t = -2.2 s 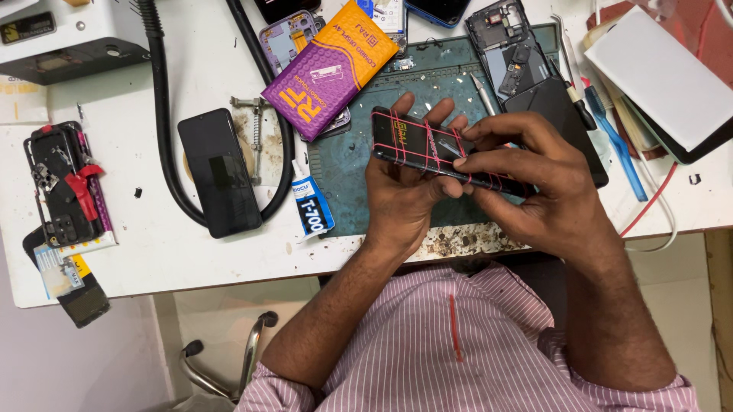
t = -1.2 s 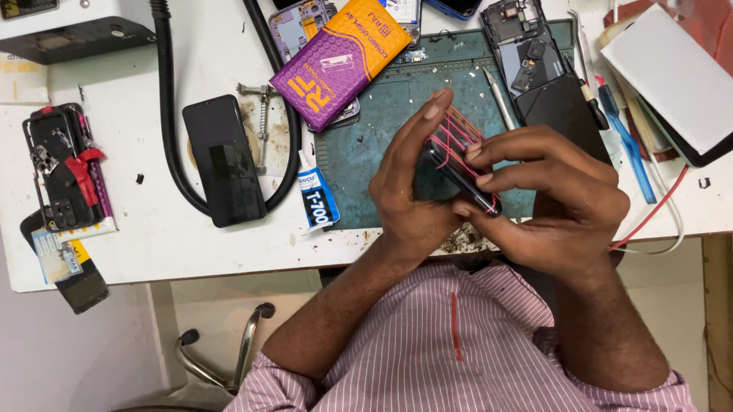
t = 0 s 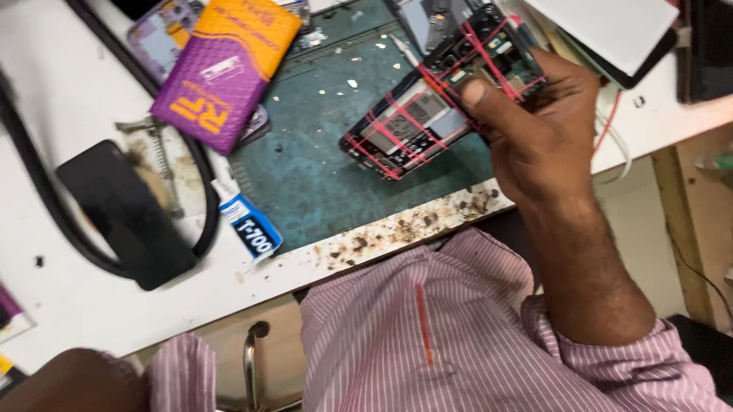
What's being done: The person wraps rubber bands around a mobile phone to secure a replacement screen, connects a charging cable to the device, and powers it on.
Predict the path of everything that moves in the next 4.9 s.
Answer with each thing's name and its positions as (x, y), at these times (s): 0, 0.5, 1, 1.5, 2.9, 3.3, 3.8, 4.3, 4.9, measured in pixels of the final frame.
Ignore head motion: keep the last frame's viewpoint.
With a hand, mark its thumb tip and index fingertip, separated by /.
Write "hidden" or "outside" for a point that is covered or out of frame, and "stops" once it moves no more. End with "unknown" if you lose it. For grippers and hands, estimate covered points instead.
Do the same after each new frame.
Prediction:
phone wrapped in pink rubber bands: (441, 97) (439, 104) (431, 106) (423, 130) (374, 101) (408, 116) (411, 118) (400, 154) (344, 110)
left hand: (144, 221)/outside (49, 243)/outside (189, 156)/(123, 120) (401, 170)/(405, 158) (374, 152)/(377, 147) (397, 170)/(398, 155) (402, 174)/(400, 161) (365, 199)/(392, 137) (353, 133)/(357, 85)
right hand: (467, 93)/(469, 76) (471, 98)/(474, 87) (464, 99)/(467, 76) (439, 106)/(442, 52) (415, 165)/(409, 136) (407, 120)/(410, 71) (401, 116)/(405, 75) (400, 137)/(387, 56) (473, 245)/(469, 240)

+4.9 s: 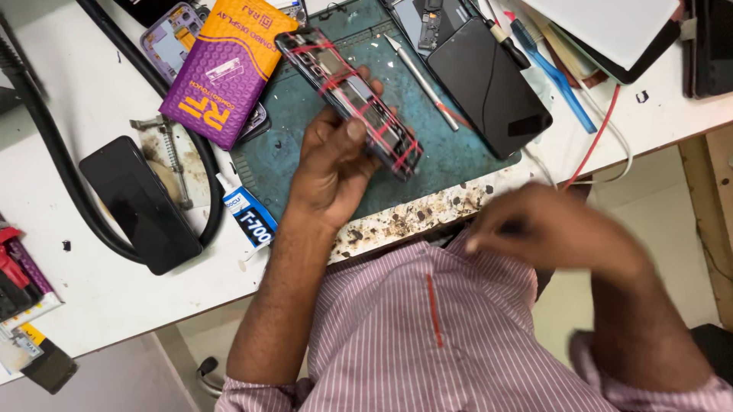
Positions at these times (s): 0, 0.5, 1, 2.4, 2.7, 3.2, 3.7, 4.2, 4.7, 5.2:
phone wrapped in pink rubber bands: (349, 103) (315, 91) (246, 83) (252, 89) (265, 80) (231, 87) (205, 98) (213, 93) (223, 95) (223, 93)
red multi-head charging cable: (596, 137) (603, 158) (578, 199) (481, 144) (455, 138) (479, 135) (490, 135) (501, 156) (478, 205) (475, 221)
left hand: (356, 125)/(364, 79) (314, 101)/(325, 78) (236, 95)/(261, 71) (190, 96)/(272, 70) (226, 87)/(286, 63) (213, 89)/(258, 83) (168, 99)/(245, 85) (191, 93)/(267, 105) (196, 99)/(280, 115) (203, 104)/(278, 71)
right hand: (480, 238)/(477, 233) (465, 216)/(460, 194) (603, 167)/(595, 162) (373, 134)/(361, 120) (400, 117)/(391, 114) (371, 182)/(370, 158) (379, 136)/(383, 127) (383, 143)/(390, 133) (357, 163)/(362, 155) (355, 168)/(361, 161)

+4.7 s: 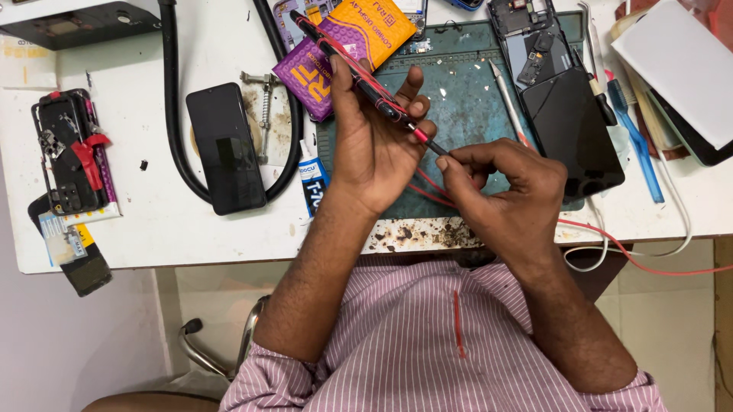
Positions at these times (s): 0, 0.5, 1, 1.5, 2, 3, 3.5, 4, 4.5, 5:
phone wrapped in pink rubber bands: (350, 69) (347, 68) (345, 73) (348, 76) (413, 74) (507, 36) outside outside outside outside
red multi-head charging cable: (567, 223) (560, 237) (556, 236) (547, 236) (513, 254) (496, 250) (516, 234) (519, 198) (520, 190) (508, 175)
left hand: (326, 66)/(391, 100) (334, 72)/(395, 63) (341, 81)/(406, 75) (342, 86)/(416, 80) (431, 89)/(388, 68) (436, 30)/(472, 13) outside outside outside outside/(501, 5)
right hand: (447, 161)/(455, 154) (443, 164)/(451, 160) (441, 168)/(452, 164) (433, 170)/(446, 166) (480, 127)/(478, 79) (564, 18)/(491, 24) outside outside outside outside

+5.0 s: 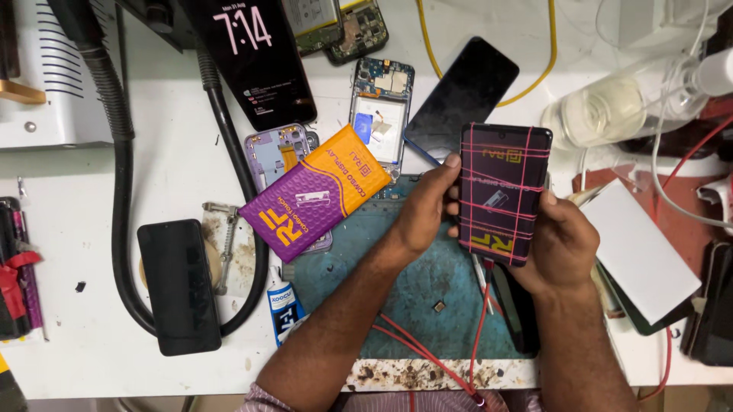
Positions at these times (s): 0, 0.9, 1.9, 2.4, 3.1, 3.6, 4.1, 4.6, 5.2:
phone wrapped in pink rubber bands: (502, 193) (490, 189) (498, 177) (495, 172) (493, 172) (485, 173) (482, 166) (481, 174) (481, 174)
red multi-head charging cable: (472, 391) outside outside (478, 408) (474, 407) (459, 386) (438, 336) (443, 354) (449, 377)
left hand: (452, 156)/(471, 194) (437, 152)/(492, 162) (439, 137)/(482, 149) (444, 138)/(488, 153) (444, 138)/(484, 158) (437, 137)/(483, 166) (438, 130)/(487, 166) (434, 134)/(484, 161) (436, 136)/(472, 165)
right hand: (549, 193)/(487, 164) (548, 181)/(475, 166) (552, 180)/(472, 169) (546, 173)/(477, 161) (549, 175)/(477, 164) (546, 170)/(467, 158) (543, 167)/(457, 155) (544, 171)/(460, 159) (537, 173)/(456, 160)

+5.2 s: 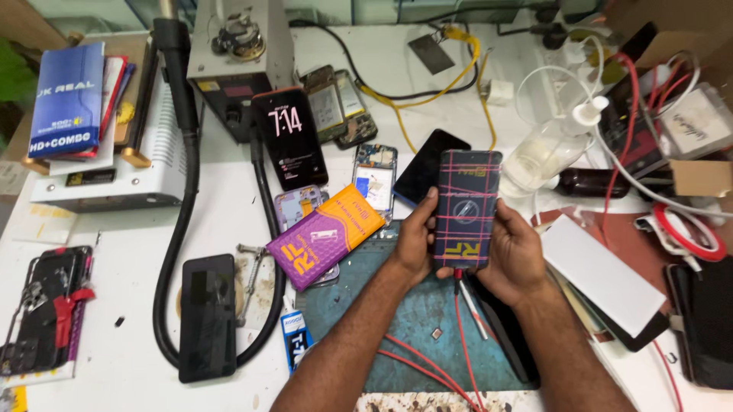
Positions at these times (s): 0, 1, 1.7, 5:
phone wrapped in pink rubber bands: (466, 209) (470, 206) (487, 197) (480, 214)
red multi-head charging cable: (473, 389) outside (481, 411) (492, 407)
left hand: (432, 190)/(460, 208) (434, 187)/(465, 204) (438, 212)/(447, 208) (286, 238)/(269, 212)
right hand: (501, 200)/(448, 199) (503, 198)/(450, 195) (521, 192)/(464, 192) (520, 200)/(465, 202)

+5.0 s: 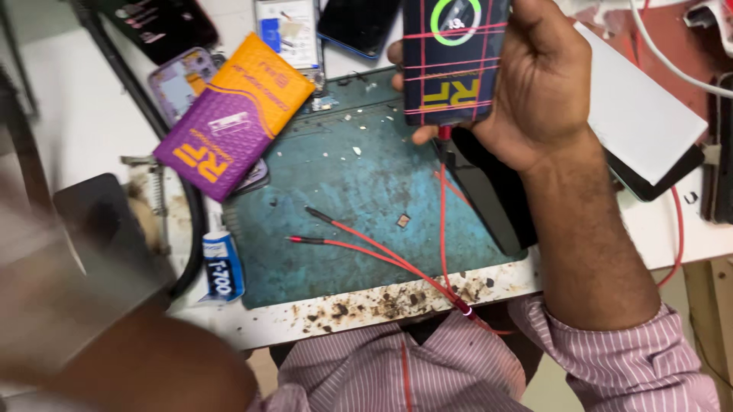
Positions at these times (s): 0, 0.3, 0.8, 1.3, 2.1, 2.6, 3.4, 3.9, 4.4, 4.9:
phone wrapped in pink rubber bands: (455, 29) (459, 15) (433, 18) (428, 29) (428, 34) (427, 32) (428, 34) (429, 33) (438, 35) (442, 42)
red multi-head charging cable: (458, 302) (452, 313) (446, 312) (441, 310) (444, 308) (441, 307) (442, 307) (442, 308) (436, 313) (435, 317)
silver craft knife: hidden (362, 146) (394, 171) stops
left hand: (94, 144)/(38, 96) (379, 102)/(358, 67) (341, 19)/outside (370, 40)/(397, 16) (370, 44)/(399, 23) (372, 44)/(401, 24) (373, 47)/(402, 27) (374, 48)/(402, 30) (370, 54)/(404, 41) (365, 57)/(404, 40)
right hand: outside/(427, 8) outside outside/(400, 13) (479, 11)/(394, 26) (479, 14)/(397, 29) (476, 14)/(395, 27) (476, 17)/(396, 28) (477, 19)/(397, 31) (486, 12)/(399, 40) (490, 15)/(409, 53)

